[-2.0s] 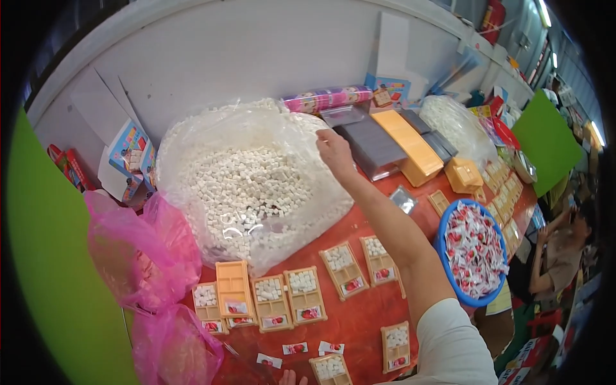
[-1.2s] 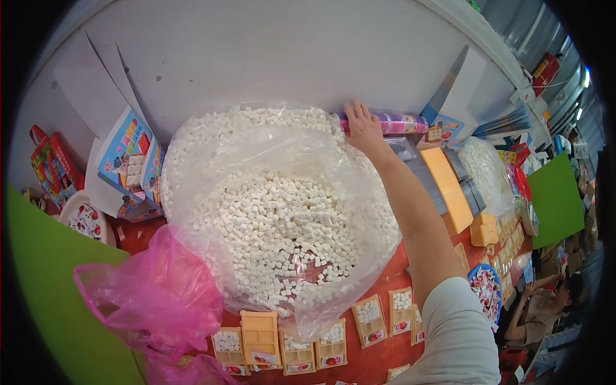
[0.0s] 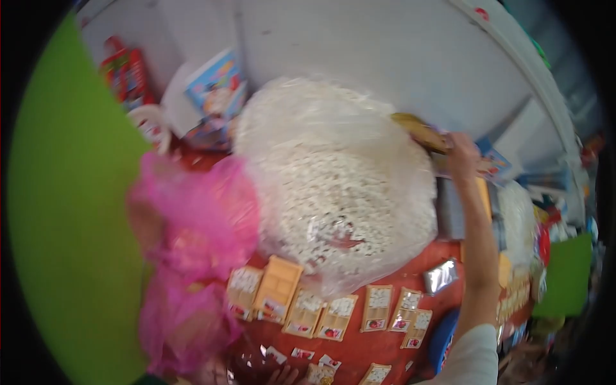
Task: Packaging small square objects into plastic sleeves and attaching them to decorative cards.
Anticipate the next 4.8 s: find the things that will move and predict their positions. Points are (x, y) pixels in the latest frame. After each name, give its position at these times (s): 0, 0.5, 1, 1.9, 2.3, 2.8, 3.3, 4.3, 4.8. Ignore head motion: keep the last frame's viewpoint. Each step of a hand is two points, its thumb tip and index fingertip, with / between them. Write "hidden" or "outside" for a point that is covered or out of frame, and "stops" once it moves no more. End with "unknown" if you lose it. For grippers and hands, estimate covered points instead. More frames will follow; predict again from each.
stack of colorful label sheets: (438, 142) (303, 298) (225, 241) (226, 182) (245, 181) (237, 204) (224, 192) (182, 333) hidden
single multicolored label sheet: hidden hidden hidden hidden hidden hidden (275, 158) (380, 308) outside
left hand: (300, 372)/(306, 361) outside/(300, 374) (304, 383)/(308, 372) (185, 242)/(188, 219) (226, 192)/(228, 187) (233, 189)/(234, 185) (225, 179)/(228, 175) (238, 268)/(240, 231) outside
right hand: (454, 146)/(448, 136) (376, 239)/(386, 237) (260, 229)/(259, 213) (308, 165)/(307, 136) (315, 147)/(324, 123) (239, 219)/(249, 193) (291, 200)/(290, 183) (424, 324)/(445, 303) outside

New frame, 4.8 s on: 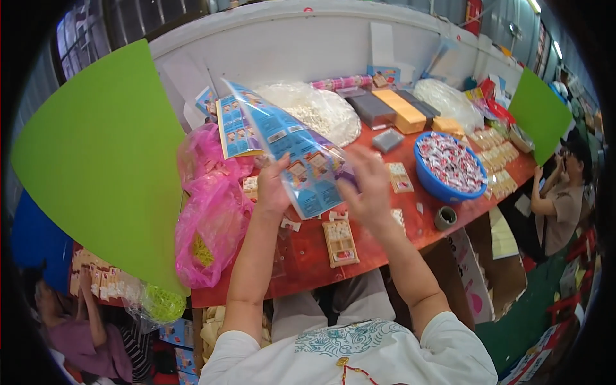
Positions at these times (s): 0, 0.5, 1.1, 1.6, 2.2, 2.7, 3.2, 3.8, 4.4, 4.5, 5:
single multicolored label sheet: (294, 154) (304, 208) (318, 201) (346, 207) (350, 237) (351, 219) (375, 225) (364, 234) (356, 253) (355, 238) (356, 193)
left hand: (287, 154)/(295, 140) (256, 216)/(269, 183) (245, 215)/(256, 186) (270, 210)/(279, 201) (265, 205)/(271, 202) (259, 207)/(251, 195) (377, 216)/(374, 215) (302, 235)/(303, 233) (279, 217)/(279, 217) (281, 222)/(282, 220) (332, 238)/(334, 228)
right hand: (340, 185)/(343, 158) (380, 149)/(368, 136) (379, 209)/(368, 193) (422, 205)/(432, 179) (425, 212)/(422, 198) (434, 208)/(434, 201) (440, 206)/(441, 185) (437, 215)/(440, 214) (426, 197)/(427, 197) (426, 178)/(427, 177) (361, 155)/(359, 125)

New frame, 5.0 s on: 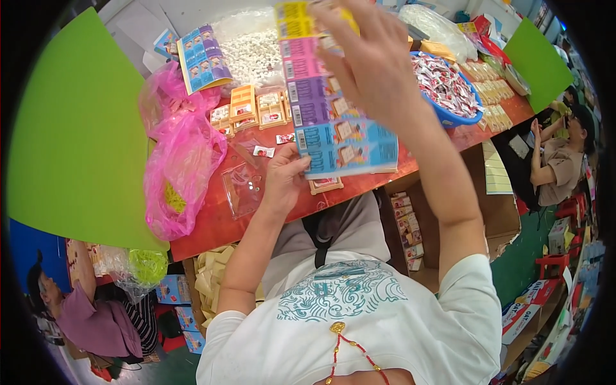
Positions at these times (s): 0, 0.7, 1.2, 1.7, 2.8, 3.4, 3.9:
single multicolored label sheet: (327, 101) (343, 137) (345, 136) (336, 136) (327, 138) stops
left hand: (306, 159)/(308, 147) (336, 179)/(342, 172) (340, 175)/(346, 175) (349, 177)/(356, 182) stops
right hand: (326, 50)/(321, 14) (348, 183)/(348, 172) (354, 194)/(355, 182) (361, 187)/(364, 180) (364, 179)/(365, 178) (361, 181)/(363, 180) (359, 181)/(361, 181)

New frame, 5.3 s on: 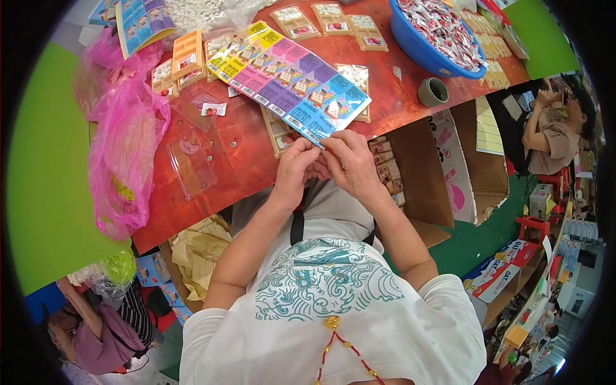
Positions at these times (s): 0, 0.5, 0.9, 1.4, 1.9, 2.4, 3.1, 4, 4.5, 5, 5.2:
single multicolored label sheet: (289, 82) (289, 82) (289, 83) (286, 86) (288, 81) (315, 63) (334, 53) (342, 31) (219, 7) (225, 17) (225, 17)
blue label strip: hidden hidden hidden hidden (334, 105) (403, 46) (438, 76) (457, 87) (391, 113) (323, 186) (303, 189)
left hand: (314, 146)/(321, 150) (312, 151)/(317, 154) (310, 154)/(313, 157) (310, 156)/(313, 159) (303, 148)/(310, 144) (300, 110)/(313, 111) (315, 83)/(324, 84) (298, 32)/(297, 24) (192, 1)/outside (320, 191)/(319, 150) (306, 176)/(311, 150)
right hand: (328, 153)/(326, 140) (324, 159)/(317, 147) (321, 153)/(319, 148) (322, 150)/(321, 148) (355, 101)/(349, 103) (435, 54)/(424, 51) (471, 95)/(462, 87) (491, 123)/(483, 106) (457, 127)/(450, 111) (336, 171)/(327, 170) (336, 175)/(326, 171)

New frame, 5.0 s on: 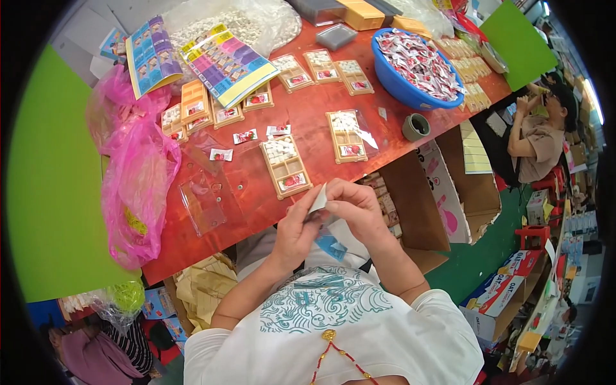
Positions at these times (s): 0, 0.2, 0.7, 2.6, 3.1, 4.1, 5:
blue label strip: (322, 219) (305, 223) (318, 198) (308, 187) (322, 176) (352, 182) (338, 142)
left hand: (320, 224)/(317, 188) (307, 212)/(310, 189) (319, 186)/(326, 172) (303, 169)/(312, 155) (310, 153)/(319, 138) (335, 184)/(332, 184) (320, 138)/(317, 141)
right hand: (332, 205)/(325, 205) (333, 209)/(324, 206) (351, 149)/(364, 130) (335, 139)/(341, 117) (330, 176)/(332, 176) (371, 182)/(374, 179) (355, 133)/(359, 132)

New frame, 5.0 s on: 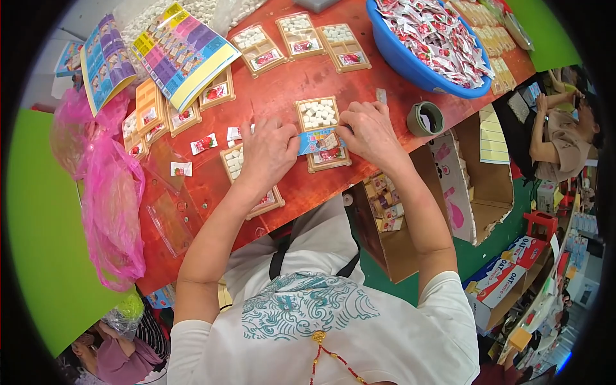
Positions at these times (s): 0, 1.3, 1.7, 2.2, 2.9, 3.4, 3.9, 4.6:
blue label strip: (319, 141) (324, 135) (319, 133) (331, 143) (344, 155) (346, 178) (330, 180) (318, 260)
tan tray of white candy cubes: (322, 133) (322, 133) (322, 133) (334, 136) (342, 141) (343, 165) (320, 166) (281, 259)
left hand: (294, 138)/(292, 141) (332, 166)/(322, 133) (332, 164)/(322, 131) (335, 179)/(329, 141) (340, 176)/(337, 142) (332, 168)/(331, 131) (304, 173)/(299, 135) (276, 237)/(286, 235)
right hand: (342, 128)/(347, 126) (349, 115)/(357, 120) (329, 102)/(333, 93) (334, 101)/(340, 99) (356, 124)/(353, 109) (352, 143)/(347, 124) (365, 177)/(364, 164) (320, 254)/(325, 248)

